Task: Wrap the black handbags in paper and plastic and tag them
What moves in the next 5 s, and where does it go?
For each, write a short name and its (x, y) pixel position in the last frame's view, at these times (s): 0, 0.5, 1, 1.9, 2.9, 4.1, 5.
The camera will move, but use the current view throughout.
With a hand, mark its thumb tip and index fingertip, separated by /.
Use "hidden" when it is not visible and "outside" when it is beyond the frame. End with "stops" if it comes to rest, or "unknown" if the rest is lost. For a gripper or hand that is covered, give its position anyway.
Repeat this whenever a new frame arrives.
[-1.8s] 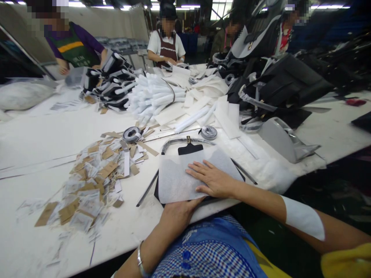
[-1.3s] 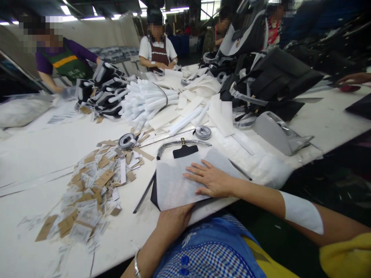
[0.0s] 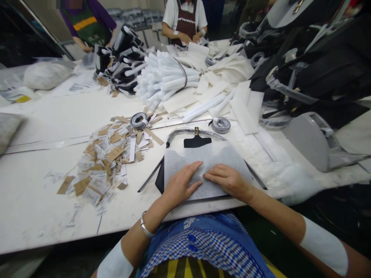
thin white wrapping paper sheet: (204, 168) (203, 168) (203, 169) (199, 157) (200, 166) (207, 173) (176, 163)
left hand: (201, 183)/(202, 163) (200, 183)/(203, 168) (200, 188)/(202, 171) (186, 160)/(189, 152) (187, 159)/(187, 154) (200, 189)/(205, 169) (200, 190)/(200, 171)
right hand: (212, 180)/(202, 177) (212, 180)/(202, 177) (209, 181)/(201, 172) (214, 160)/(207, 152) (211, 155)/(202, 148) (196, 134)/(195, 133) (212, 176)/(202, 177)

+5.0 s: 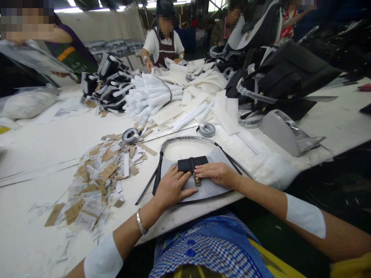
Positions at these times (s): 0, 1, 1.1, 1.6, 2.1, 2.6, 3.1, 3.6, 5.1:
flat white foam pad: (224, 117) (224, 117) (224, 117) (224, 117) (223, 110) (192, 180) (196, 179) (198, 178) (200, 177)
left hand: (196, 191)/(193, 174) (195, 203)/(204, 192) (195, 203)/(204, 192) (194, 199)/(203, 190) (194, 199)/(202, 189) (194, 203)/(200, 191) (193, 201)/(200, 191) (205, 198)/(208, 180) unknown
right hand: (205, 176)/(196, 178) (197, 179)/(197, 180) (197, 179)/(197, 180) (196, 163)/(198, 164) (227, 124)/(228, 112) (213, 184)/(194, 179) (214, 189)/(194, 182) (211, 191)/(196, 181) (203, 113)/(198, 111)

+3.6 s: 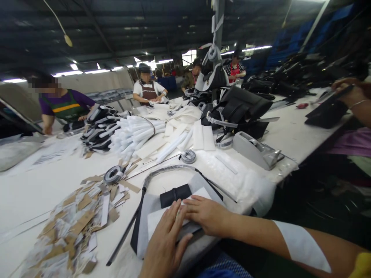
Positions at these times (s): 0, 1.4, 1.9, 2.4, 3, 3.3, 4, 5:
black handbag: (177, 199) (177, 199) (177, 199) (173, 203) (175, 206) (175, 205) (176, 204) (167, 205)
white foam tube: hidden (180, 138) (169, 137) (196, 223) (206, 221) (204, 224) hidden (207, 203)
right hand: (194, 225)/(177, 216) (181, 143)/(177, 142) (168, 145)/(168, 143) (215, 211)/(203, 205) (191, 238)/(180, 233) (209, 235)/(192, 229) (214, 218)/(199, 213) (200, 207)/(201, 203)

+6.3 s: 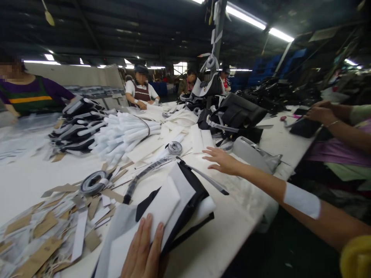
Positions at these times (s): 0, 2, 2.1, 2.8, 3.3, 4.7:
black handbag: (152, 210) (177, 215) stops
left hand: (161, 244)/(162, 227) (195, 248)/(202, 229) (199, 250)/(204, 230) unknown
right hand: (208, 166)/(202, 159) (175, 178)/(175, 171) (178, 177)/(178, 171) (179, 169)/(177, 155) (174, 164)/(178, 138) (180, 171)/(178, 170)

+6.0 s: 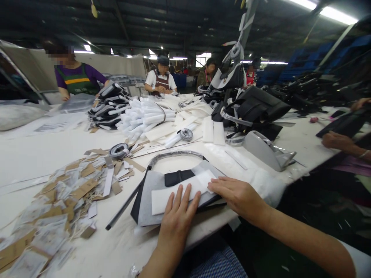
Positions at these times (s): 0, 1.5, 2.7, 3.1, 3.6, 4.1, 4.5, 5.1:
clear tape strip: hidden hidden (234, 243) (233, 238) (227, 230) (234, 241) (236, 248) (224, 203)
left hand: (190, 207)/(200, 192) (203, 211)/(213, 196) (204, 210)/(214, 195) (205, 210)/(215, 196) (205, 209)/(214, 195) (205, 209)/(215, 195) (205, 209)/(214, 196) (210, 214)/(216, 203)
right hand: (220, 190)/(206, 188) (241, 227)/(235, 212) (257, 271)/(241, 260) (258, 269)/(241, 260) (237, 247)/(230, 244) (241, 246)/(230, 239) (247, 258)/(231, 254) (237, 211)/(221, 210)

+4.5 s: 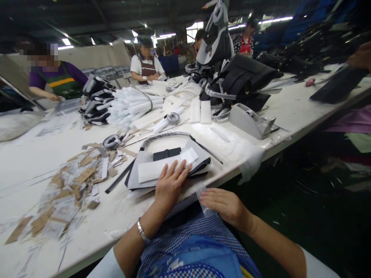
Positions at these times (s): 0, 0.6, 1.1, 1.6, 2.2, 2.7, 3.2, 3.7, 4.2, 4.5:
clear tape strip: (206, 202) (190, 167) (193, 167) stops
right hand: (213, 206)/(200, 205) (200, 172)/(187, 173) (189, 160)/(189, 160) (189, 158)/(188, 152) (255, 109)/(254, 112) (249, 113)/(255, 117) (280, 101)/(283, 108) (277, 125)/(277, 130) (277, 137)/(273, 137) (220, 161)/(217, 163)

